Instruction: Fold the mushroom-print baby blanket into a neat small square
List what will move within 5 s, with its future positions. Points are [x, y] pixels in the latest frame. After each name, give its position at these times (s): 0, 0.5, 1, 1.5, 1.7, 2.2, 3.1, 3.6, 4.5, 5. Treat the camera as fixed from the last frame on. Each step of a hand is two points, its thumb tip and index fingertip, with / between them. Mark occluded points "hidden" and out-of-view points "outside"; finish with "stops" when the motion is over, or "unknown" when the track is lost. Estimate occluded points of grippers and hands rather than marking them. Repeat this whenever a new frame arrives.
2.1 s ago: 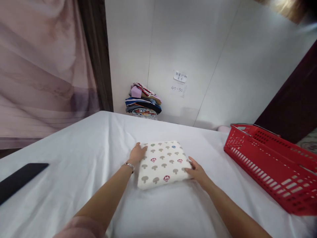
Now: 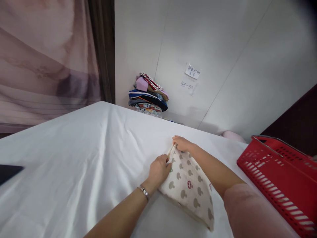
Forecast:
left hand: [169, 165]/[169, 164] [168, 161]/[167, 161] [168, 160]/[166, 161] [165, 159]/[164, 162] [165, 159]/[164, 163] [165, 158]/[164, 163] [165, 158]/[164, 163] [165, 158]/[164, 163] [164, 158]/[163, 161] [174, 169]/[174, 159]
right hand: [178, 146]/[173, 147] [179, 145]/[176, 146] [179, 144]/[176, 144] [175, 145]/[171, 143] [178, 146]/[172, 141] [174, 150]/[169, 150] [175, 150]/[170, 152] [172, 149]/[167, 147] [169, 152]/[171, 146] [170, 150]/[171, 146]

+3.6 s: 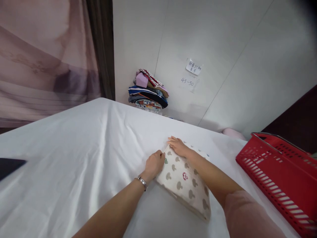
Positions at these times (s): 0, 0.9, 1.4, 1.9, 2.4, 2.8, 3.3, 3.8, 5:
mushroom-print baby blanket: [184, 175] [184, 172] [186, 174] [185, 173] [185, 174] [185, 173] [186, 172] [188, 168] [188, 171]
left hand: [163, 154]/[163, 158] [163, 154]/[162, 157] [172, 164]/[173, 155] [172, 164]/[172, 156] [172, 165]/[172, 156] [171, 165]/[172, 156] [171, 164]/[172, 156] [171, 163]/[173, 156] [170, 168]/[166, 164]
right hand: [171, 145]/[166, 144] [168, 148]/[170, 142] [169, 146]/[170, 142] [176, 139]/[176, 143] [176, 139]/[176, 140] [176, 140]/[177, 138] [178, 155]/[177, 147] [189, 201]/[184, 184] [198, 190]/[192, 181]

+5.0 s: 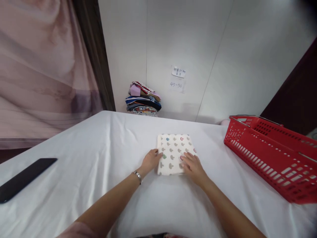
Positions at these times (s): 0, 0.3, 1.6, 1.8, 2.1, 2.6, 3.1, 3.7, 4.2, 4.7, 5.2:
mushroom-print baby blanket: [176, 153] [177, 154] [177, 154] [177, 153] [177, 153] [176, 153] [173, 155] [169, 148] stops
left hand: [161, 153]/[159, 152] [161, 142]/[160, 143] [161, 136]/[161, 138] [162, 139]/[158, 136] [163, 146]/[157, 140] [165, 143]/[159, 141] [160, 148]/[154, 147] [146, 153]/[146, 146] [145, 150]/[147, 148] stops
right hand: [183, 165]/[180, 160] [179, 168]/[176, 162] [178, 169]/[175, 162] [179, 169]/[175, 161] [178, 168]/[176, 161] [193, 159]/[194, 150] [190, 154]/[187, 145] [180, 156]/[175, 155] [177, 167]/[175, 162] [182, 171]/[183, 164] [185, 171]/[182, 166]

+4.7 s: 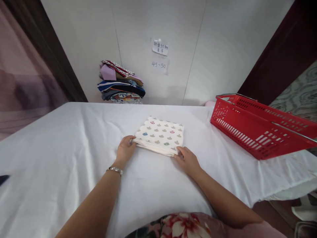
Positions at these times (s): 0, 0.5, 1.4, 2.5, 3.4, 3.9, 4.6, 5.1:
left hand: [134, 142]/[135, 138] [132, 141]/[135, 138] [134, 141]/[135, 138] [133, 140]/[133, 135] [148, 146]/[148, 142] [148, 145]/[150, 143] stops
right hand: [177, 155]/[176, 149] [179, 155]/[176, 150] [173, 154]/[174, 149] [182, 142]/[185, 136] [176, 142]/[174, 138] [175, 143]/[172, 141] [175, 144]/[172, 144] [175, 143]/[172, 144]

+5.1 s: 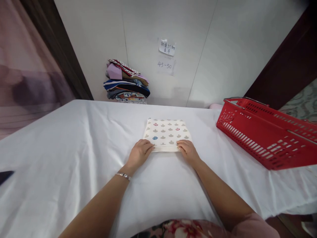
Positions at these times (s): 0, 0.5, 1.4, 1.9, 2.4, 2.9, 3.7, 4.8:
left hand: [153, 147]/[155, 147] [153, 148]/[155, 146] [160, 146]/[162, 145] [162, 146]/[163, 148] [162, 148]/[163, 149] [154, 148]/[156, 147] [148, 149]/[150, 146] [148, 149]/[147, 147]
right hand: [180, 147]/[177, 147] [180, 149]/[176, 146] [174, 147]/[170, 146] [176, 147]/[172, 148] [175, 149]/[171, 146] [189, 148]/[184, 142] [190, 148]/[186, 141] [191, 146]/[188, 137]

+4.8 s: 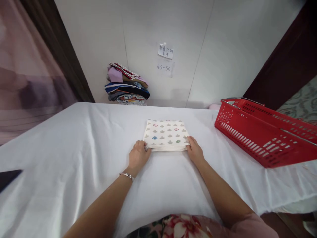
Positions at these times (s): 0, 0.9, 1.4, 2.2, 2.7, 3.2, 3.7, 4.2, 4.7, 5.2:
left hand: [148, 149]/[146, 146] [145, 148]/[145, 148] [143, 153]/[146, 148] [145, 148]/[144, 146] [143, 148]/[144, 147] [146, 149]/[146, 145] [153, 148]/[154, 145] [171, 146]/[170, 144] [148, 145]/[151, 144] [142, 148]/[146, 146]
right hand: [189, 145]/[187, 137] [190, 146]/[187, 138] [189, 146]/[187, 139] [188, 145]/[187, 138] [189, 146]/[185, 138] [187, 147]/[185, 138] [184, 144]/[180, 139] [182, 144]/[178, 141] [181, 145]/[178, 142] [188, 145]/[187, 138]

